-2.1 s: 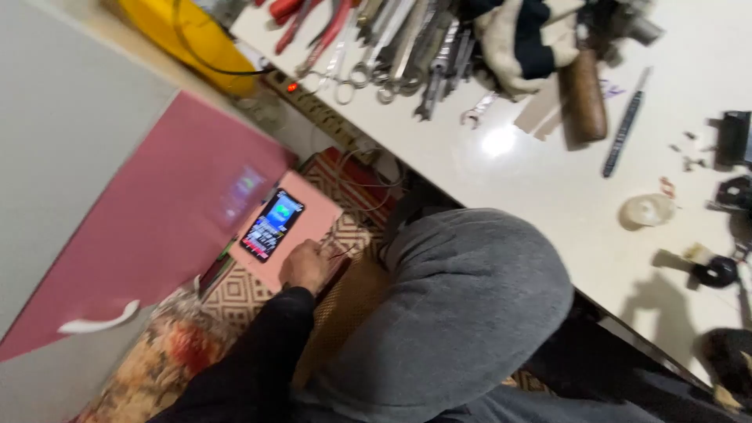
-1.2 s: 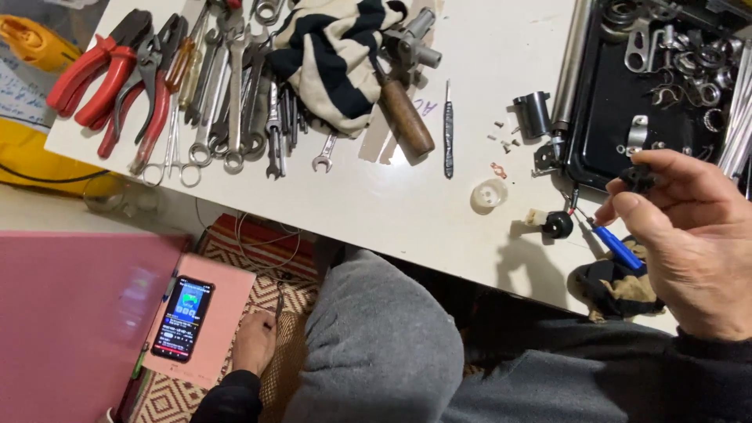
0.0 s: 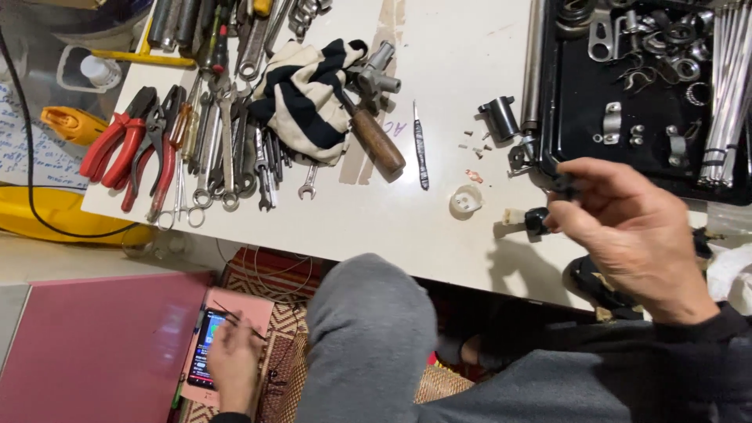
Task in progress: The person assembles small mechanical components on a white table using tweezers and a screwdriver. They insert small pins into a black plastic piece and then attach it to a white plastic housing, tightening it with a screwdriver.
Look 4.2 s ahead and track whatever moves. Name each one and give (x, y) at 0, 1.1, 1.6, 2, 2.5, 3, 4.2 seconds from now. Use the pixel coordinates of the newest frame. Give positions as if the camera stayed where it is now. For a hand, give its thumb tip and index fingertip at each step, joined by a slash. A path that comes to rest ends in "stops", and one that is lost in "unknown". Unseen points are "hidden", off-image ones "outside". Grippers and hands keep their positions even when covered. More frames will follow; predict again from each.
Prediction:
small black plastic piece: (564, 187) (509, 180) (517, 171) (507, 176) (502, 176) (505, 174) (507, 165)
metal tweezers: (241, 322) (452, 151) (493, 138) (499, 135) stops
left hand: (248, 320)/(245, 313) (453, 180)/(461, 143) (516, 162)/(511, 136) (509, 167)/(503, 151) (501, 165)/(494, 154) (500, 163)/(494, 157) (501, 156)/(505, 149)
right hand: (552, 212)/(558, 168) (500, 197)/(505, 159) (512, 180)/(509, 149) (507, 183)/(501, 155) (502, 183)/(493, 154) (502, 176)/(496, 149) (518, 168)/(516, 145)

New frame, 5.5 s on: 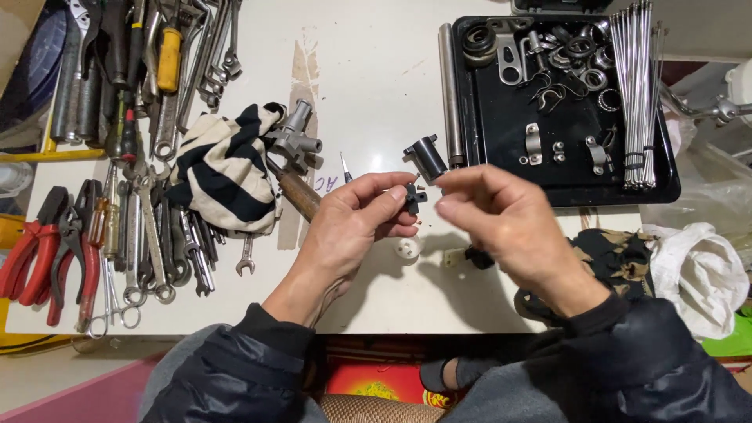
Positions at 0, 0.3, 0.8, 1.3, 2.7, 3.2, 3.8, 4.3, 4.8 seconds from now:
small black plastic piece: (412, 199) (418, 204) (396, 189) (379, 183) (393, 192) (390, 189) (386, 186) (395, 192) (370, 177)
metal tweezers: hidden hidden (468, 210) (452, 187) hidden (420, 231) (413, 203) (416, 206) (467, 192)
left hand: (403, 194)/(415, 181) (409, 195)/(419, 188) (383, 179)/(393, 178) (367, 180)/(377, 179) (377, 187)/(388, 184) (374, 184)/(385, 183) (373, 178)/(383, 177) (382, 181)/(387, 181) (353, 171)/(363, 169)
right hand: (443, 205)/(438, 186) (430, 208)/(423, 199) (455, 185)/(431, 184) (462, 191)/(447, 186) (425, 237)/(424, 249) (439, 228)/(435, 234) (418, 210)/(418, 206) (418, 210)/(420, 212) (459, 198)/(455, 186)

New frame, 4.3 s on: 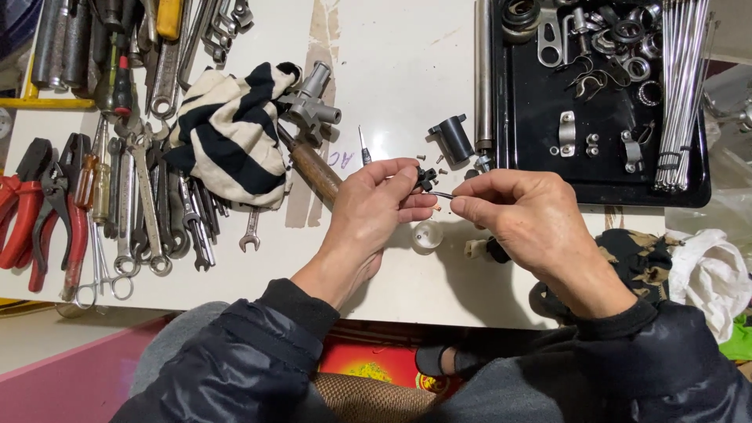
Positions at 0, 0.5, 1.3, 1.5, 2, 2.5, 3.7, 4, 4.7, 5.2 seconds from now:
small black plastic piece: (425, 179) (399, 160) (406, 161) (409, 162) (411, 164) (410, 163) (408, 169) (414, 171) (417, 175) (416, 168)
metal tweezers: (449, 196) (502, 185) (445, 202) (445, 201) (443, 202) (444, 202) (437, 183) (440, 184) (442, 182) (451, 176)
left hand: (414, 166)/(416, 165) (382, 151)/(390, 150) (387, 153)/(396, 151) (389, 153)/(398, 151) (392, 153)/(400, 151) (391, 155)/(400, 152) (393, 168)/(404, 164) (399, 168)/(409, 166) (410, 173)/(423, 176) (403, 167)/(417, 170)
right hand: (452, 201)/(452, 203) (492, 191)/(489, 176) (462, 203)/(458, 204) (460, 202)/(457, 203) (458, 200)/(454, 206) (460, 198)/(456, 205) (443, 188)/(438, 180) (444, 185)/(439, 182) (448, 185)/(443, 177) (450, 180)/(451, 162)

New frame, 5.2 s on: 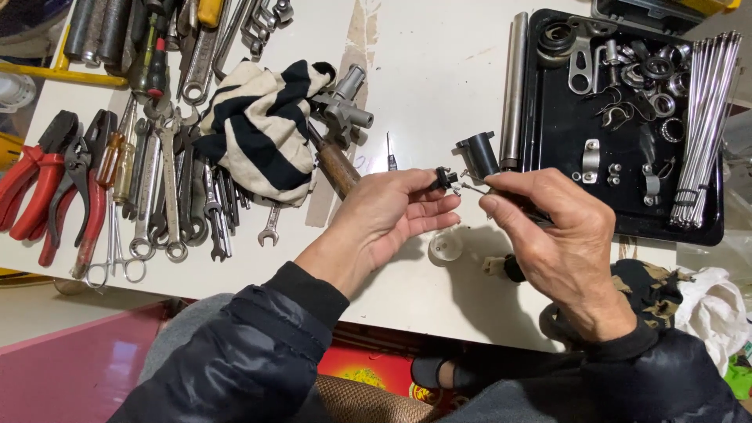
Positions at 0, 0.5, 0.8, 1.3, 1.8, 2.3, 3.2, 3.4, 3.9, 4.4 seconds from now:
small black plastic piece: (444, 179) (431, 168) (432, 169) (436, 177) (440, 183) (443, 183) (446, 187) stops
metal tweezers: (484, 190) (480, 205) (482, 211) (482, 214) (481, 215) (479, 215) (457, 241) (454, 241) stops
left hand: (433, 177)/(444, 181) (418, 163)/(422, 163) (419, 165)/(423, 166) (425, 171)/(428, 173) (429, 173)/(433, 175) (431, 173)/(434, 174) (434, 176)/(438, 178) stops
right hand: (482, 194)/(486, 177) (490, 212)/(486, 204) (495, 219)/(493, 212) (492, 227)/(495, 218) (495, 229)/(499, 218) (503, 220)/(498, 222) (473, 240)/(472, 243) (472, 233)/(471, 244) stops

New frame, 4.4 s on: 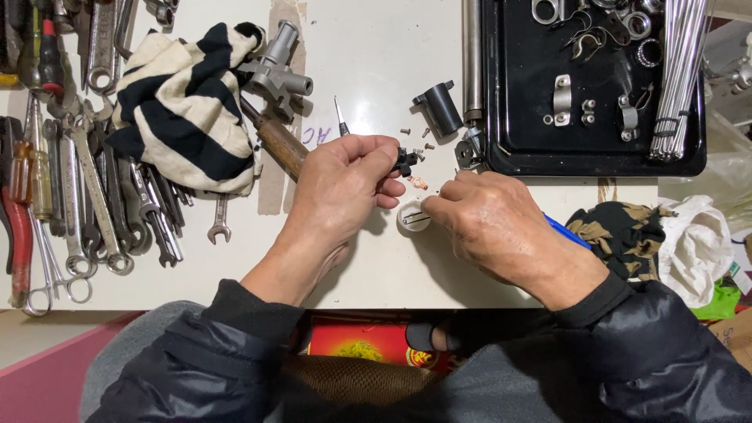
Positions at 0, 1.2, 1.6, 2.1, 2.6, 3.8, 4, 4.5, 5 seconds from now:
small black plastic piece: (405, 161) (413, 176) (412, 176) (412, 177) (413, 176) (413, 176) (412, 176) (394, 161) (401, 163)
tiny steel ball: (405, 221) (405, 221) (405, 221) (405, 221) (405, 221) (405, 221) (405, 221) (409, 216) (387, 214)
left hand: (389, 153)/(397, 152) (399, 165)/(402, 162) (398, 162)/(402, 160) (397, 163)/(402, 162) (399, 165)/(403, 164) (398, 165)/(402, 164) (398, 163)/(402, 163) (378, 162)/(389, 158) (390, 160)/(394, 164)
right hand: (435, 205)/(438, 219) (434, 208)/(440, 224) (434, 209)/(441, 223) (431, 211)/(440, 225) (430, 211)/(438, 226) (433, 210)/(441, 225) (432, 209)/(441, 224) (453, 201)/(454, 217) (449, 198)/(428, 204)

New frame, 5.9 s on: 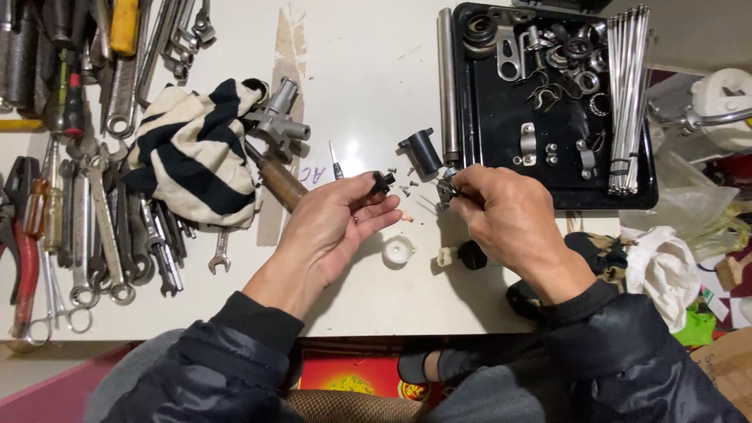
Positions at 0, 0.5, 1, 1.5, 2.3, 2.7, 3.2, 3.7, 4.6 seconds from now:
small black plastic piece: (383, 182) (385, 180) (390, 182) (396, 195) (400, 204) (401, 207) (402, 207) (406, 213) (404, 232)
metal tweezers: (447, 194) (431, 198) (408, 195) stops
left hand: (373, 181)/(381, 181) (375, 181)/(384, 181) (375, 181)/(386, 180) (381, 190)/(388, 189) (389, 198)/(396, 198) (391, 202)/(398, 202) (393, 204)/(400, 201) (393, 205)/(400, 203) (397, 220)/(400, 216)
right hand: (462, 202)/(453, 183) (449, 210)/(448, 205) (397, 225)/(397, 223) (372, 237)/(368, 242) (396, 228)/(399, 229) (407, 218)/(409, 217) (408, 218)/(409, 213) (406, 222)/(394, 200) (404, 242)/(396, 215)

